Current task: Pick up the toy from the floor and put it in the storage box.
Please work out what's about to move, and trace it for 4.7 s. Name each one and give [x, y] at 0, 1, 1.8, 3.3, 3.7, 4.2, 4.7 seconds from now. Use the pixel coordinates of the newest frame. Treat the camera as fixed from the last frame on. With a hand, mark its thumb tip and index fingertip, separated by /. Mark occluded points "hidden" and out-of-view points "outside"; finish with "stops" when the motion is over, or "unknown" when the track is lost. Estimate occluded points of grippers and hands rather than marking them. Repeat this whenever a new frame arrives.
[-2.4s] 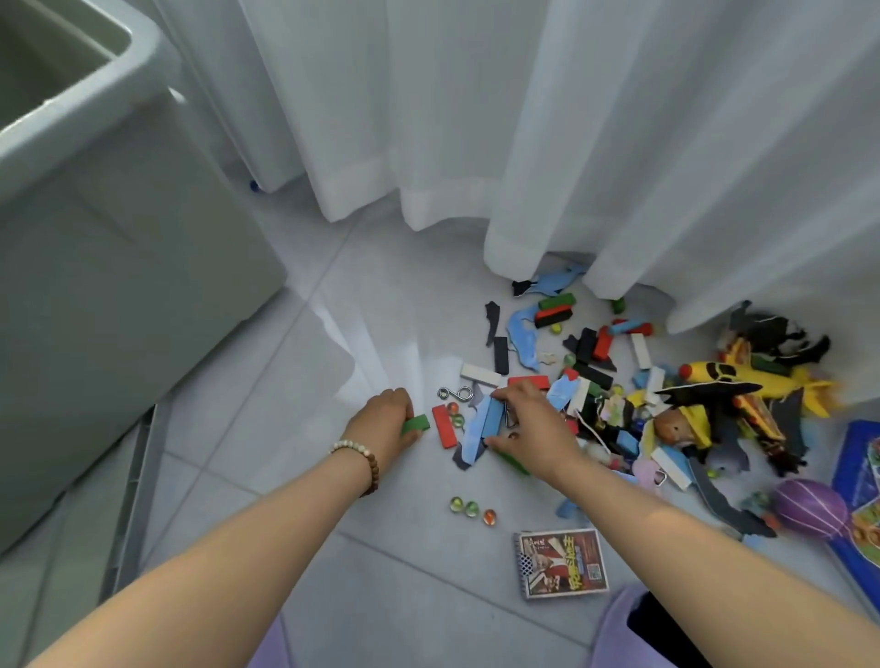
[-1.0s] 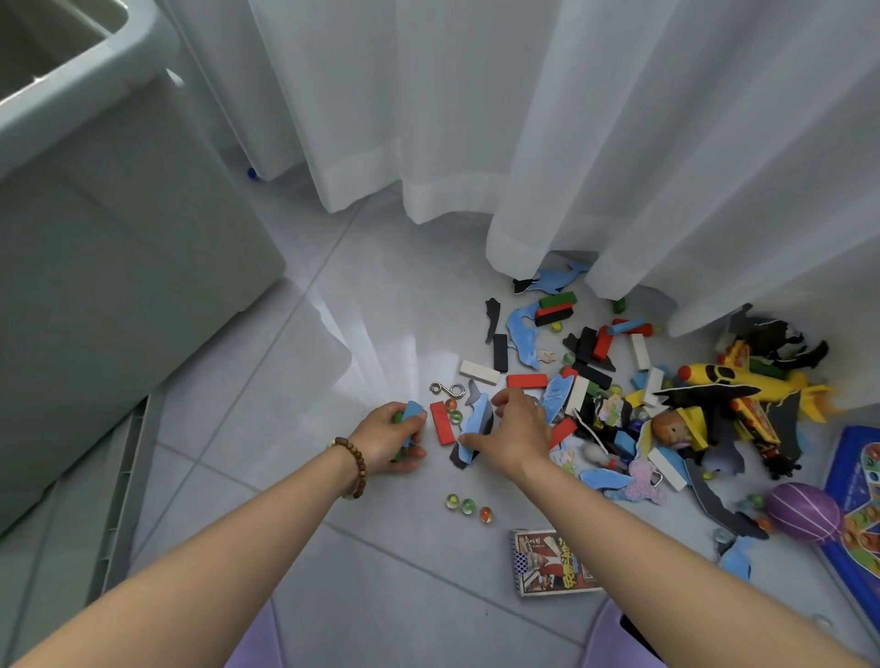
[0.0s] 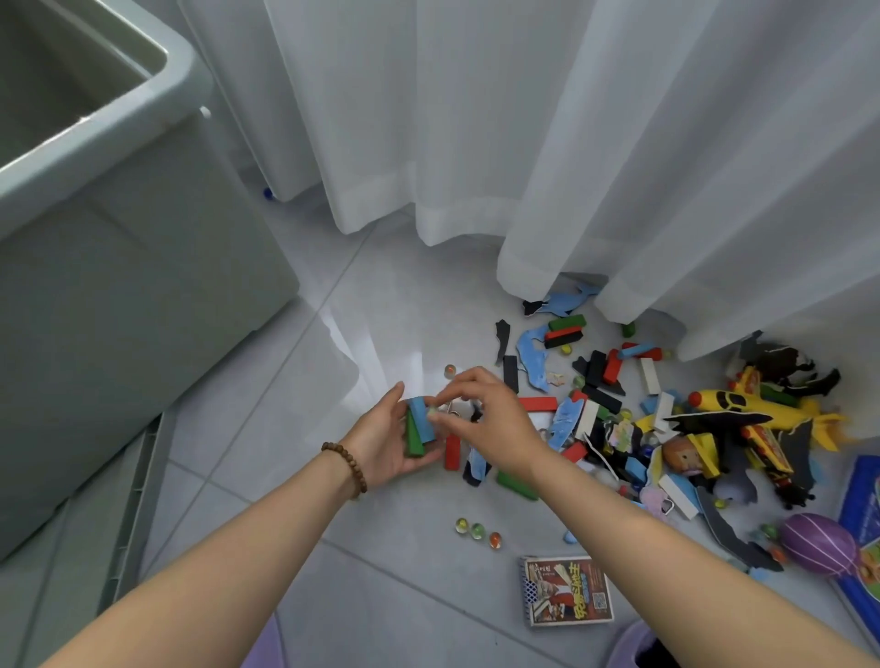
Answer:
green block: [413, 435] [394, 400] hidden hidden hidden [393, 453] [391, 451]
blue block: [422, 419] [405, 400] [419, 417] [410, 462] [401, 465] [382, 491] [399, 454]
white block: [455, 409] hidden [401, 442] [380, 484] [373, 486] hidden hidden
red block: [452, 452] [452, 452] [452, 452] [452, 452] [452, 452] [425, 463] [426, 456]
blue and grey sea animal pieces: [476, 466] [476, 466] [476, 466] [466, 442] [480, 446] [446, 478] [442, 490]
left hand: [408, 384]/[442, 402] [391, 353]/[422, 374] [423, 369]/[437, 397] [434, 417]/[444, 421] [425, 420]/[437, 426] [422, 453]/[415, 468] [424, 448]/[424, 450]
right hand: [431, 409]/[433, 396] [408, 379]/[414, 359] [476, 414]/[500, 394] [443, 427]/[463, 408] [462, 406]/[475, 402] [432, 438]/[444, 434] [434, 450]/[445, 448]

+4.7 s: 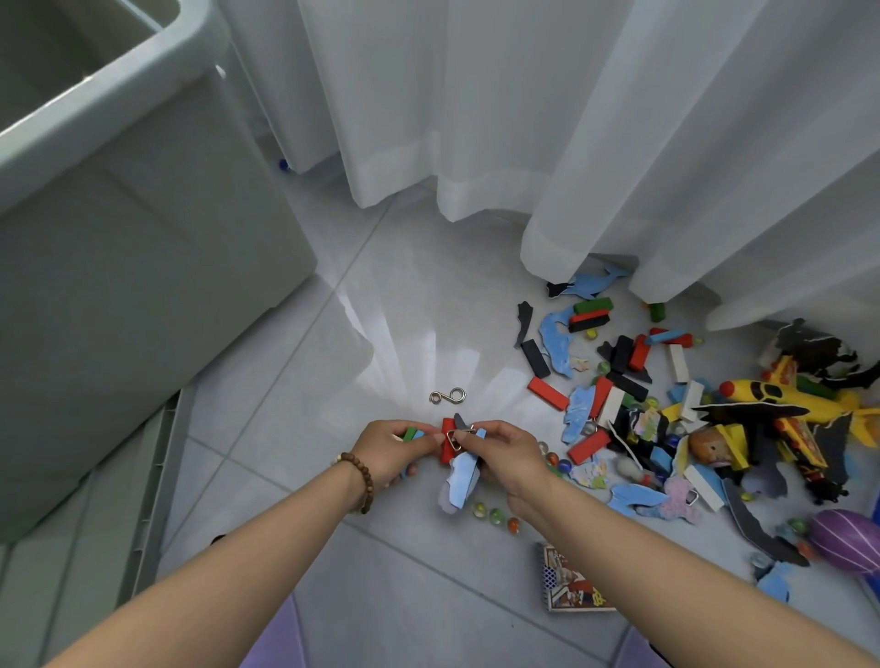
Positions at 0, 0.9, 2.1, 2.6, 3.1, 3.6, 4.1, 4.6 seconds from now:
blue and grey sea animal pieces: [462, 475] outside hidden hidden hidden hidden hidden hidden
green marble: [496, 516] [496, 516] [496, 516] [497, 498] [497, 480] [497, 461] [481, 456] [465, 450]
orange marble: [514, 525] hidden [514, 526] [505, 508] [497, 490] [489, 472] hidden hidden
blue marble: [564, 467] [564, 467] [564, 467] [566, 463] [569, 460] [537, 461] [503, 462] [469, 463]
left hand: [444, 432]/[443, 433] outside [484, 524]/[490, 482] [499, 471]/[506, 470] [493, 429]/[502, 460] [499, 423]/[530, 447] [464, 405]/[466, 444] [468, 413]/[488, 443]
right hand: [454, 434]/[464, 432] outside [502, 533]/[498, 494] [537, 479]/[548, 468] [556, 464]/[558, 446] [509, 462]/[519, 438] [530, 437]/[525, 421] [527, 428]/[527, 418]

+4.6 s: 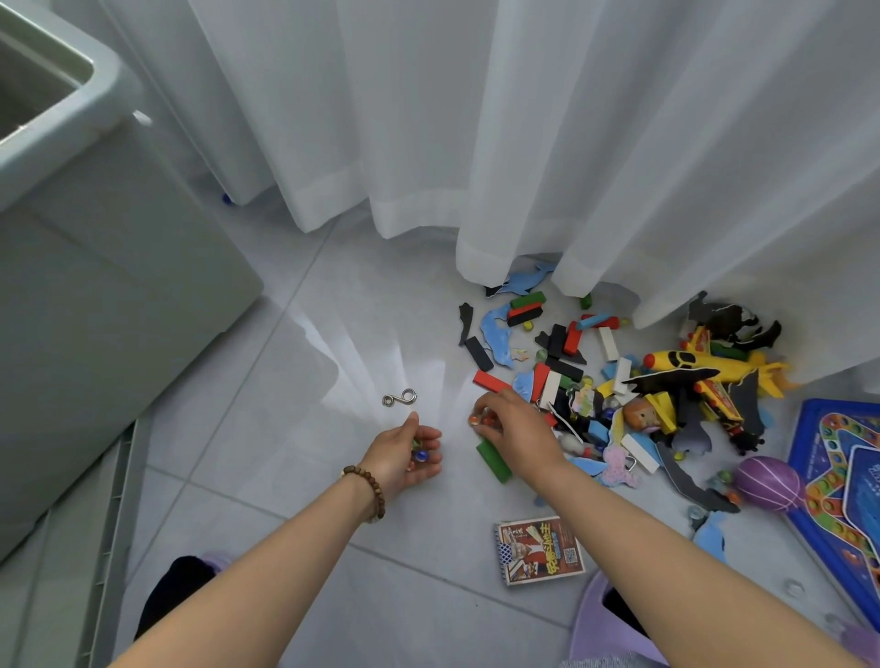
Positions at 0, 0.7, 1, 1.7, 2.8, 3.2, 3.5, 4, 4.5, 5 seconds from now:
green block: [494, 460] [487, 461] [485, 461] [480, 345] [475, 312] [461, 318] [448, 170] outside hidden hidden
curved blue dolphin piece: [496, 332] [496, 332] [496, 332] [496, 332] [484, 311] [477, 314] [485, 222] outside hidden hidden
red block: [491, 381] [491, 381] [491, 381] hidden hidden hidden [467, 232] outside hidden hidden
left hand: [417, 411]/[438, 436] [415, 409]/[444, 428] [412, 403]/[422, 427] [401, 365]/[411, 394] [435, 313]/[453, 335] [425, 320]/[444, 339] [357, 197]/[354, 239] outside outside [375, 352]/[374, 326]
right hand: [475, 419]/[476, 410] [441, 422]/[440, 412] [475, 462]/[484, 437] [475, 350]/[486, 342] [474, 318]/[499, 323] [463, 329]/[477, 334] [451, 211]/[462, 220] outside [137, 73]/[120, 43] [447, 334]/[446, 312]

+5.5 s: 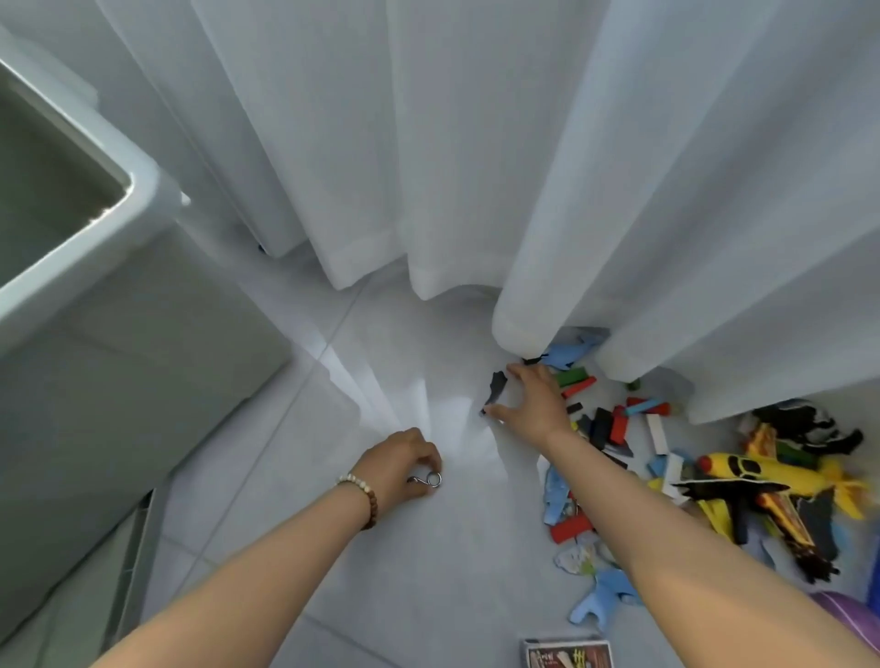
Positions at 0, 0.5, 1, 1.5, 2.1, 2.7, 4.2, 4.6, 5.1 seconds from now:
metal ring puzzle: [426, 479] [421, 426] hidden hidden hidden hidden hidden hidden hidden
narrow black animal piece: [495, 390] [492, 400] [481, 423] [453, 433] [417, 426] [421, 422] hidden hidden hidden
blue dolphin piece: [568, 353] [568, 353] [561, 356] [551, 407] [533, 449] [533, 449] [533, 449] [534, 446] [528, 457]
small blue patterned fish piece: hidden hidden hidden [526, 400] [490, 450] [490, 450] [490, 450] [493, 450] [485, 473]
left hand: [435, 480]/[439, 469] [430, 421]/[431, 417] [487, 400]/[495, 420] [467, 409]/[472, 420] [424, 403]/[431, 415] [426, 398]/[431, 413] [465, 408]/[440, 379] [510, 472]/[488, 421] [508, 486]/[494, 448]
right hand: [484, 405]/[506, 366] [475, 419]/[493, 385] [523, 362]/[534, 345] [502, 452]/[511, 403] [504, 303]/[498, 293] [515, 370]/[508, 352] [560, 440]/[572, 405] [534, 451]/[566, 404] [525, 471]/[543, 429]

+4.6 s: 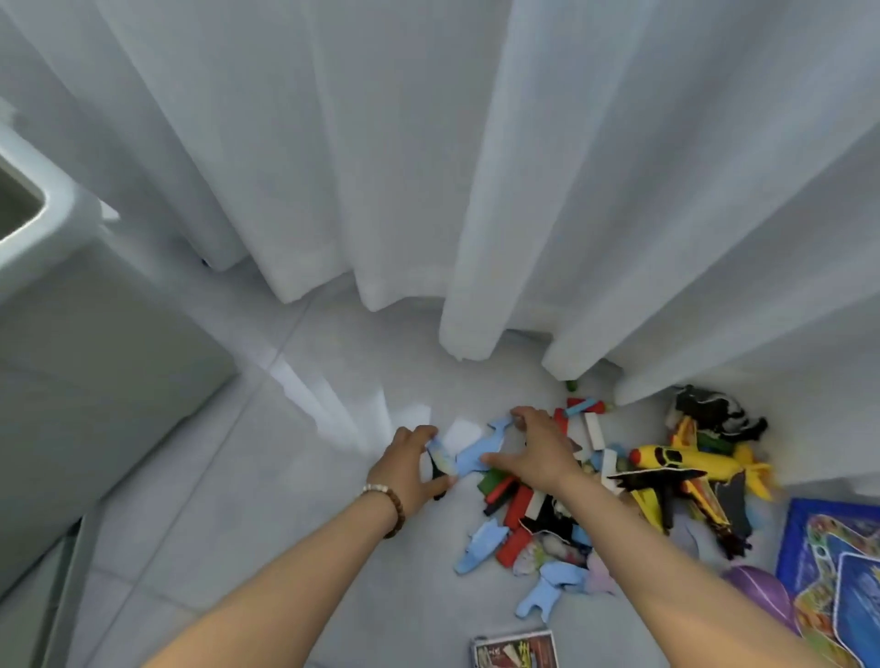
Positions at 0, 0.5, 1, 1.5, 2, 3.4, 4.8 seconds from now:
blue dolphin piece: [480, 449] [475, 460] [502, 437] [434, 479] [405, 491] outside hidden
small blue patterned fish piece: [440, 456] [433, 478] [434, 493] [435, 509] [407, 524] outside hidden
green, red and black blocks: [498, 486] [498, 486] [498, 486] [498, 486] [486, 475] [96, 226] hidden
left hand: [457, 476]/[437, 427] [456, 490]/[443, 454] [422, 474]/[419, 475] [430, 469]/[438, 470] [404, 477]/[410, 473] outside [350, 367]/[335, 324]
right hand: [479, 454]/[510, 408] [472, 474]/[489, 433] [508, 442]/[514, 441] [509, 470]/[521, 469] [474, 479]/[523, 456] [45, 246]/[68, 191] [403, 363]/[407, 329]

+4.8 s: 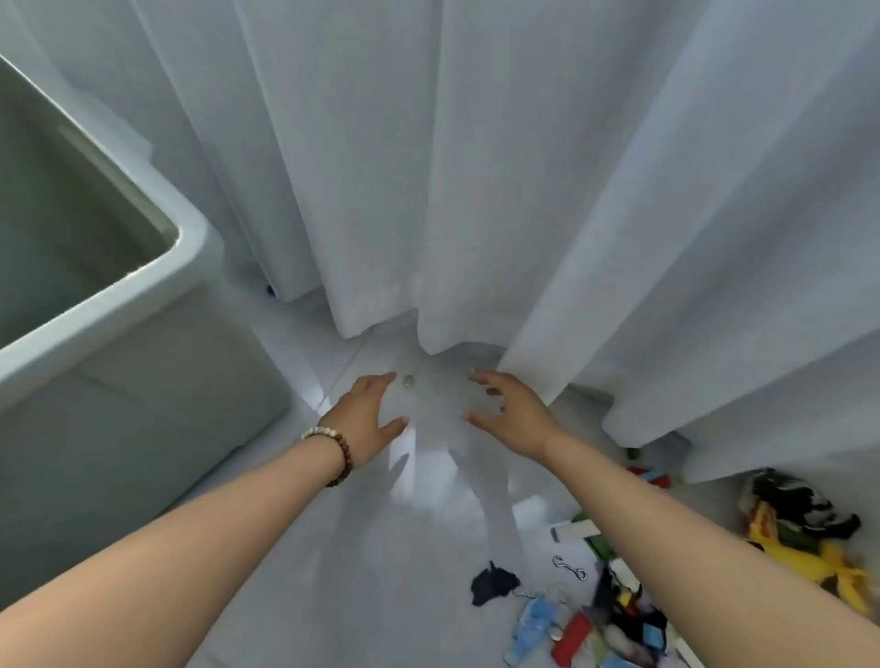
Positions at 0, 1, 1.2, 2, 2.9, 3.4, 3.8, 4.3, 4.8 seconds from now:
dark grey fish piece: [492, 584] [492, 584] [492, 584] [486, 600] [515, 594] [482, 516] outside hidden hidden
clear yellowish marble: [408, 380] [437, 483] [455, 522] hidden hidden hidden hidden hidden hidden
bunch of small white, black and blue toys: hidden hidden hidden hidden [627, 622] [650, 541] outside hidden hidden
left hand: [410, 411]/[395, 364] [447, 461]/[462, 471] [460, 490]/[476, 515] [495, 579]/[486, 613] [530, 575]/[522, 606] [495, 499]/[494, 534] outside outside outside/[605, 617]
right hand: [462, 411]/[467, 375] [465, 475]/[472, 454] [502, 512]/[511, 492] [553, 586]/[566, 571] [621, 634]/[618, 585] [633, 564]/[641, 511] outside [273, 428]/[248, 357] outside

